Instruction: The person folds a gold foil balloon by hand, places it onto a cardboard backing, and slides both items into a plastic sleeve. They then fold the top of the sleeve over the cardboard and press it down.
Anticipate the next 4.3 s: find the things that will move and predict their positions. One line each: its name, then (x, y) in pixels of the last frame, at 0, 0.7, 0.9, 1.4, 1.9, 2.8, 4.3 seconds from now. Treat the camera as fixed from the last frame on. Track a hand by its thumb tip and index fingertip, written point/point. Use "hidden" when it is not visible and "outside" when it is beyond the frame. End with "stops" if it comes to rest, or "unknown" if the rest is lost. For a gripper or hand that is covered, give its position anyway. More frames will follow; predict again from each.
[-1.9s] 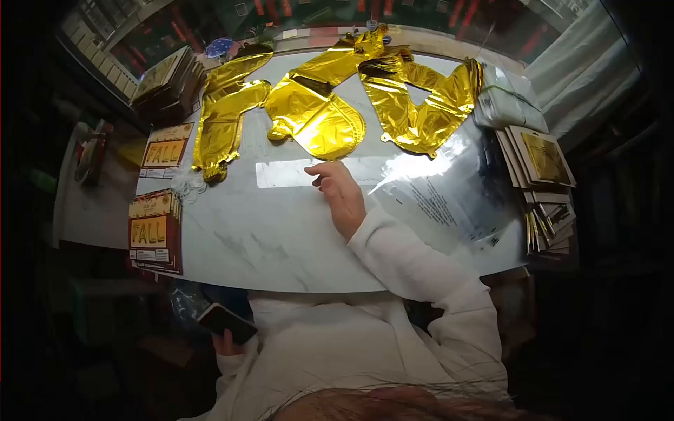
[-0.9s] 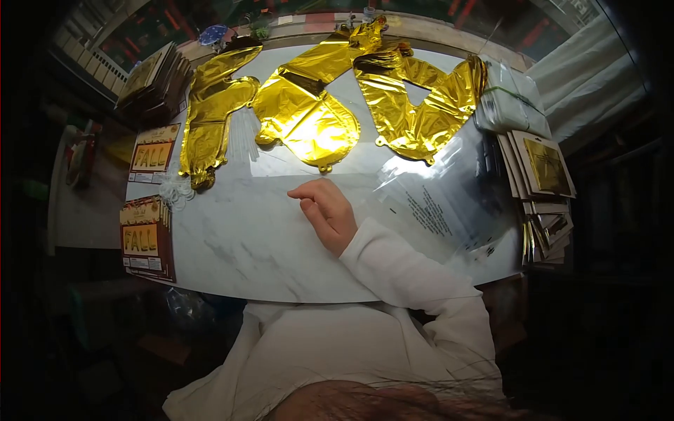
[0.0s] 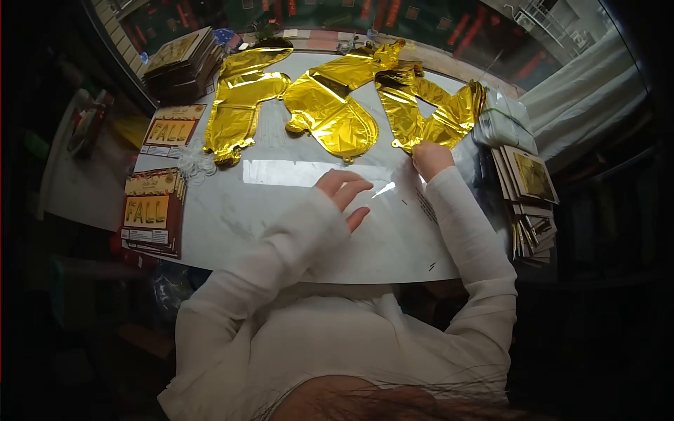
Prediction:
gold foil letter A balloon: (430, 121) (433, 116) (433, 114) (514, 63) (374, 138) (344, 166) (292, 206)
left hand: (363, 210)/(367, 185) (406, 180)/(403, 146) (406, 180)/(402, 148) (406, 177)/(402, 148) (410, 151)/(401, 132) (294, 216)/(280, 108) (290, 157)/(290, 136)
right hand: (415, 158)/(421, 159) (417, 142)/(425, 142) (420, 138)/(424, 137) (569, 47)/(566, 47) (547, 136)/(514, 81) (465, 180)/(452, 177) (294, 124)/(297, 121)

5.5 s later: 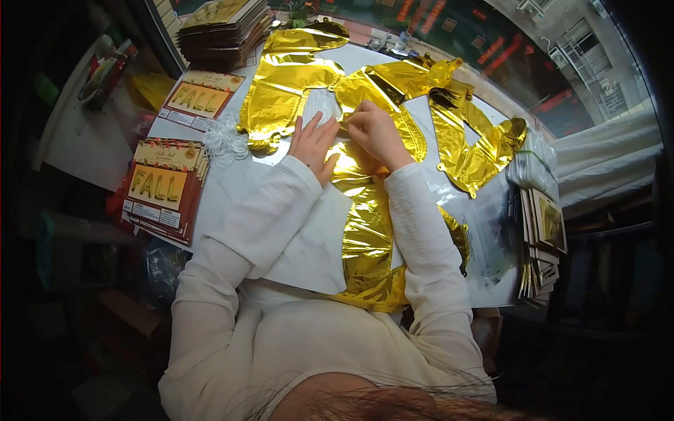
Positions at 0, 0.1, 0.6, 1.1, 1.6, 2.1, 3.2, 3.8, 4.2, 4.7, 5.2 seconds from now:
gold foil letter L balloon: (379, 103) (379, 103) (378, 103) (546, 134) (568, 293) (356, 254) (372, 237) (362, 239) (362, 239) (359, 240) (357, 245)
left hand: (334, 156)/(336, 124) (336, 156)/(338, 121) (333, 156)/(344, 130) (335, 154)/(348, 135) (343, 143)/(347, 141) (322, 111)/(327, 95) (275, 267)/(275, 249) (246, 270)/(246, 266) (256, 288)/(251, 277) (260, 275)/(263, 253) (259, 277)/(262, 267)
right hand: (346, 128)/(346, 124) (347, 126)/(348, 122) (357, 111)/(356, 113) (590, 181)/(587, 162) (614, 285)/(623, 261) (335, 181)/(331, 172) (467, 220)/(471, 219) (451, 229)/(463, 221) (450, 220)/(463, 215) (441, 232)/(448, 212) (439, 234)/(446, 213)

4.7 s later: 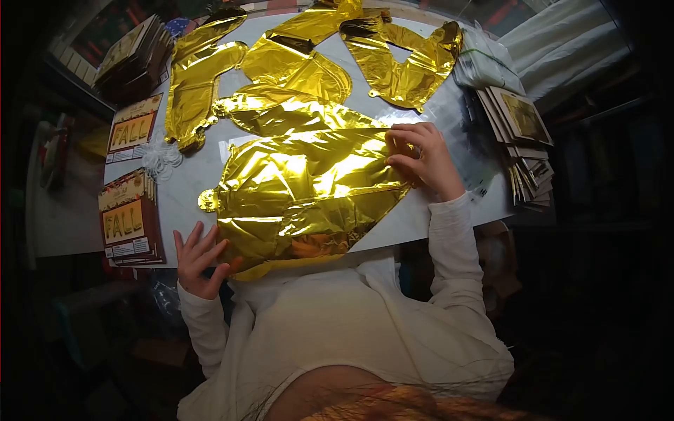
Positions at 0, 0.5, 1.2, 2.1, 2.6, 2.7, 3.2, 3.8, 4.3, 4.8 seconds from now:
gold foil letter L balloon: (305, 195) (306, 200) (292, 203) (263, 216) (263, 216) (263, 216) (263, 216) (263, 216) (263, 216) hidden
gold foil letter F balloon: (197, 79) (197, 79) (197, 79) (187, 84) (197, 47) outside outside (409, 95) (384, 214) (318, 190)
left hand: (228, 264)/(223, 242) (225, 266)/(225, 255) (223, 253)/(222, 241) (179, 152)/(160, 130) (193, 151)/(185, 138) (194, 151)/(185, 139) outside/(186, 416) (191, 396)/(183, 382) (245, 272)/(250, 261) (237, 177)/(227, 162)
right hand: (394, 158)/(393, 134) (394, 161)/(393, 136) (352, 162)/(337, 132) (182, 141)/(187, 128) (205, 12)/(197, 14) outside outside unknown

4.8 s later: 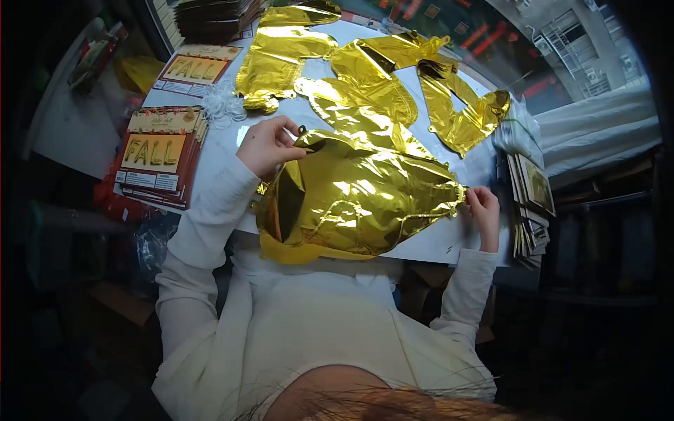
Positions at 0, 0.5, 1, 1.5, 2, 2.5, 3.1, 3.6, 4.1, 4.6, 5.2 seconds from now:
gold foil letter A balloon: (363, 121) (363, 121) (363, 121) (363, 121) (363, 121) (363, 121) (363, 121) (363, 121) (366, 159) stops
gold foil letter F balloon: (358, 195) (352, 193) (346, 193) (347, 194) (351, 194) (356, 194) (355, 195) (359, 194) (361, 187) (363, 179) (371, 177)
left hand: (300, 155)/(295, 138) (292, 154)/(286, 140) (288, 151)/(284, 142) (277, 141)/(275, 132) (239, 235)/(258, 223) (277, 237)/(291, 231) (283, 236)/(294, 235) (276, 235)/(285, 227) (279, 187)/(280, 175) (276, 164)/(276, 145) (339, 247)/(338, 197)
right hand: (468, 188)/(466, 193) (426, 199)/(431, 176) (386, 218)/(384, 183) (387, 223)/(393, 180) (377, 259)/(374, 230) (365, 261)/(363, 237) (374, 253)/(365, 238) (389, 243)/(382, 226) (389, 213)/(392, 209) (384, 193)/(385, 197) (384, 190)/(386, 191)

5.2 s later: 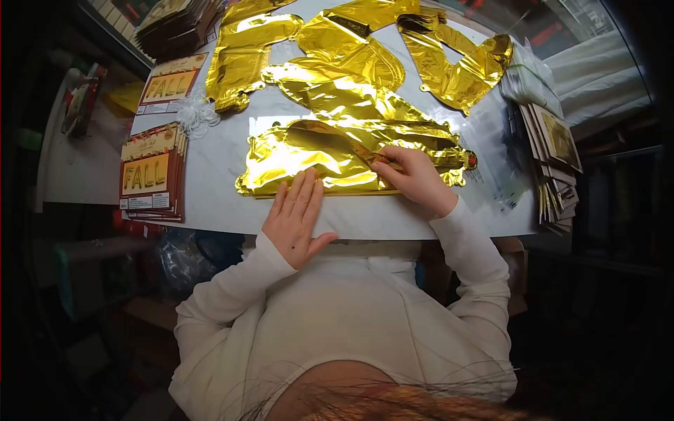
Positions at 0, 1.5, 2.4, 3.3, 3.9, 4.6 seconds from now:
gold foil letter A balloon: (353, 132) (352, 104) stops
gold foil letter F balloon: (342, 158) (360, 158) (364, 158) (357, 157) (349, 156) (348, 155)
left hand: (332, 236)/(320, 183) (342, 243)/(334, 181) (352, 241)/(350, 179) (353, 239)/(350, 178) (339, 168)/(322, 126) (340, 169)/(322, 124)
right hand: (374, 166)/(378, 166) (445, 174)/(448, 164) (430, 184)/(434, 175) (396, 209)/(420, 161) unknown

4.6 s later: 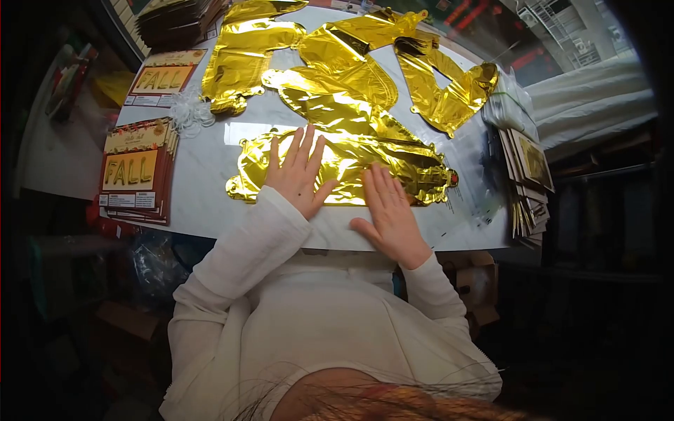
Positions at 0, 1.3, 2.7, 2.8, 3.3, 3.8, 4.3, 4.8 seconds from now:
gold foil letter A balloon: (342, 114) (339, 139) (342, 163) (343, 163) (338, 166) (343, 167) stops
right hand: (349, 224)/(368, 173) (379, 167)/(364, 147) (356, 186)/(326, 172) (357, 186)/(327, 172) (372, 174)/(346, 150) (419, 151)/(414, 142) (371, 155)/(381, 117) (380, 171)/(399, 135)

